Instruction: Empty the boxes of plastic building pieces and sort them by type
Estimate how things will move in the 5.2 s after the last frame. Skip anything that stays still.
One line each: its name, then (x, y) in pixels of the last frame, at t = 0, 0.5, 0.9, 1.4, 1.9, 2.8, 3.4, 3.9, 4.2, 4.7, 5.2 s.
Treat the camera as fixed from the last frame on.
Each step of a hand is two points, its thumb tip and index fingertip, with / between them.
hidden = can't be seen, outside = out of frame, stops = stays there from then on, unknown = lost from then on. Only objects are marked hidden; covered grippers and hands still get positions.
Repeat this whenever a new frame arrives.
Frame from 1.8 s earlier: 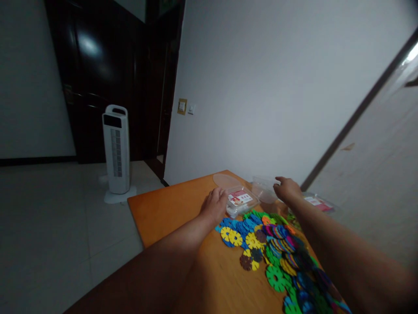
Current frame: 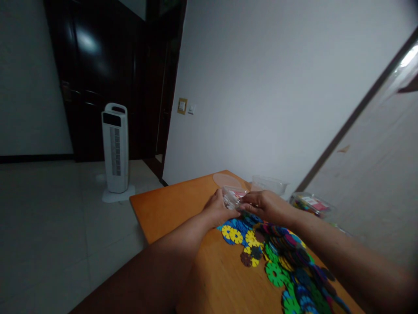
clear box for white pieces: (234, 201) (234, 202) (233, 201) (235, 200) (245, 196) (289, 207) (238, 177) (241, 177) (254, 169) (263, 173) (271, 177)
clear lid with label: (237, 194) (239, 193) (239, 189) (290, 190) (380, 251) (359, 248) (359, 245) (362, 266) (357, 278) (347, 279) (344, 279)
bunch of white lattice pieces: (230, 202) (230, 202) (229, 201) (236, 202) (240, 197) (248, 254) stops
left hand: (241, 215)/(229, 194) (240, 215)/(228, 195) (238, 214)/(227, 194) (239, 198)/(228, 191) (235, 191)/(229, 182) (267, 225)/(280, 201) (224, 180)/(216, 174) (223, 170)/(222, 171) (237, 165)/(235, 167) unknown
right hand: (242, 207)/(240, 210) (248, 200)/(248, 201) (246, 193)/(247, 193) (308, 201)/(306, 204) outside/(415, 285) (410, 275)/(387, 271) (410, 276)/(386, 268) (402, 279)/(409, 292) (382, 283)/(377, 283) (385, 278)/(376, 285) (387, 279)/(379, 294)

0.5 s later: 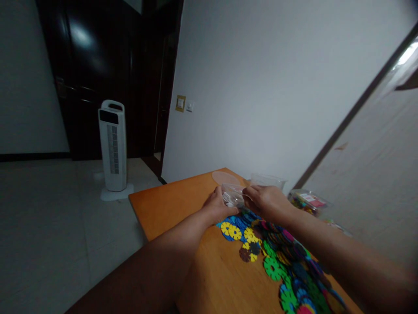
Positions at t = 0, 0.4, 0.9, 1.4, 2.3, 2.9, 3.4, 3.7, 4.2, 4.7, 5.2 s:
clear box for white pieces: (233, 200) (231, 198) (234, 197) (242, 193) (279, 202) (234, 175) (237, 174) (250, 167) (259, 171) (267, 174) (274, 176)
clear lid with label: (238, 191) (237, 187) (288, 188) (373, 245) (354, 243) (353, 240) (356, 260) (351, 272) (341, 273) stops
bunch of white lattice pieces: (229, 200) (227, 199) (234, 200) (238, 195) (246, 250) stops
left hand: (239, 213)/(227, 193) (237, 211)/(226, 192) (238, 195)/(227, 189) (234, 189)/(227, 179) (265, 222)/(278, 198) (223, 178)/(215, 172) (222, 168)/(221, 169) (236, 163)/(234, 165) unknown
right hand: (246, 198)/(247, 199) (244, 191)/(245, 191) (305, 198)/(303, 201) outside/(405, 277) (401, 268)/(380, 264) (401, 269)/(379, 262) (394, 272)/(400, 284) (375, 276)/(370, 276) (378, 271)/(369, 278) (380, 272)/(371, 286) (378, 270)/(370, 284)

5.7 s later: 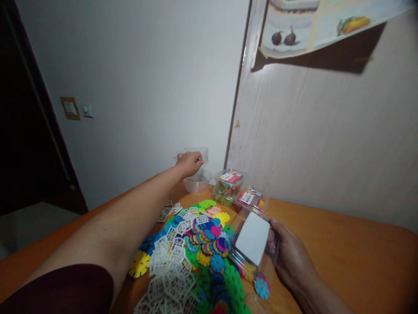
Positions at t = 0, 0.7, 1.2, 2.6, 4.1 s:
large clear plastic box: (196, 163) (162, 172) (113, 188) (139, 199) (199, 179)
clear box for white pieces: (196, 157) (163, 165) (112, 178) (135, 193) (198, 173)
clear lid with label: (253, 238) (253, 240) hidden (244, 244) (246, 232)
left hand: (202, 162)/(200, 162) (169, 174)/(168, 176) (127, 194)/(127, 195) (137, 207)/(143, 203) (225, 200)/(220, 206)

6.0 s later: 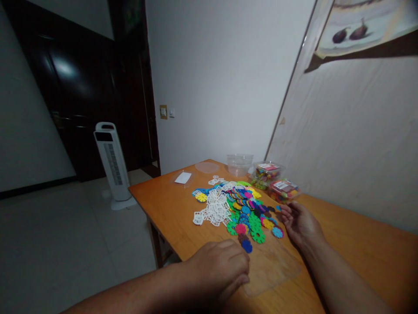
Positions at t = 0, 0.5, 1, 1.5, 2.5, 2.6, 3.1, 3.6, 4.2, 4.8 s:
plain clear rectangular lid: (269, 267) (269, 264) (271, 263) (265, 252) (204, 173) (197, 170) (186, 176) stops
bunch of multicolored gear discs: (247, 207) (247, 207) (247, 207) (247, 207) (247, 207) (247, 207) (247, 207) (242, 203) (230, 189) (218, 178)
left hand: (250, 291)/(245, 282) (252, 298)/(243, 288) (255, 296)/(243, 274) (243, 267)/(241, 264) (195, 178)/(196, 181) (190, 174)/(191, 178) (182, 172)/(180, 172) (239, 196)/(237, 187) (219, 187)/(219, 182) (218, 181)/(222, 176)
right hand: (289, 204)/(289, 204) (288, 204)/(287, 204) (281, 201)/(280, 204) (268, 203)/(266, 206) (275, 202)/(271, 209) (275, 203)/(271, 209) (274, 203)/(270, 209) (247, 216)/(246, 201) (235, 200)/(235, 190) (265, 184)/(266, 182)

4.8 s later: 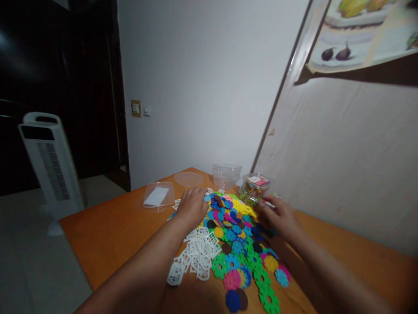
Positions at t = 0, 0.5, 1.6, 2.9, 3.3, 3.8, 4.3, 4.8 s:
clear box for colorful bricks: (273, 208) (275, 209) (257, 230) (255, 232) (258, 232) (264, 232) (268, 236) (256, 236)
clear lid with red and white label: (274, 201) (274, 202) (260, 221) (258, 222) (262, 224) (268, 224) (273, 229) (260, 229)
bunch of colorful small bricks: (273, 212) (272, 213) (255, 236) (255, 238) (257, 239) (263, 238) (269, 237) (256, 238)
left hand: (204, 202)/(208, 194) (211, 203)/(217, 194) (244, 226)/(245, 230) (237, 218)/(238, 221) (242, 223)/(243, 226) (260, 241)/(261, 249) (265, 247)/(250, 214) (275, 275)/(237, 200)
right hand: (260, 205)/(258, 200) (271, 212)/(272, 213) (268, 253)/(258, 241) (276, 256)/(265, 245) (273, 257)/(266, 239) (260, 254)/(262, 241) (289, 247)/(283, 234) (279, 259)/(274, 246)

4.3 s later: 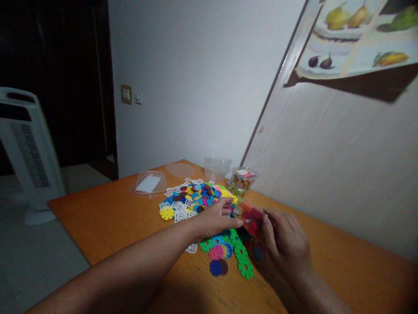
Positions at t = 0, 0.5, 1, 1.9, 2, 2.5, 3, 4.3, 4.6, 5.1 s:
clear box for colorful bricks: (250, 220) (239, 220) (244, 225) (252, 231) (253, 231) (252, 233) (254, 231) (230, 202) (226, 195) (232, 187)
clear lid with red and white label: (253, 212) (242, 212) (248, 217) (257, 217) (264, 213) (280, 224) (277, 231) (279, 234) (279, 234) hidden
bunch of colorful small bricks: (250, 220) (238, 220) (243, 225) (253, 230) (253, 231) (254, 231) (255, 231) (226, 203) (214, 202) (216, 213)
left hand: (245, 225)/(236, 201) (251, 246)/(225, 189) (253, 249)/(229, 192) (251, 261)/(236, 195) (251, 262)/(238, 198) (250, 262)/(239, 203) (250, 255)/(236, 202) (204, 202)/(201, 199) (199, 192)/(200, 193) (200, 192)/(201, 189)
right hand: (264, 224)/(261, 215) (255, 233)/(252, 223) (261, 253)/(255, 240) (276, 238)/(273, 228) (281, 231)/(279, 223) (310, 228)/(309, 232) (285, 227)/(289, 241) (236, 206)/(241, 194) (227, 204)/(229, 186) (239, 207)/(241, 189)

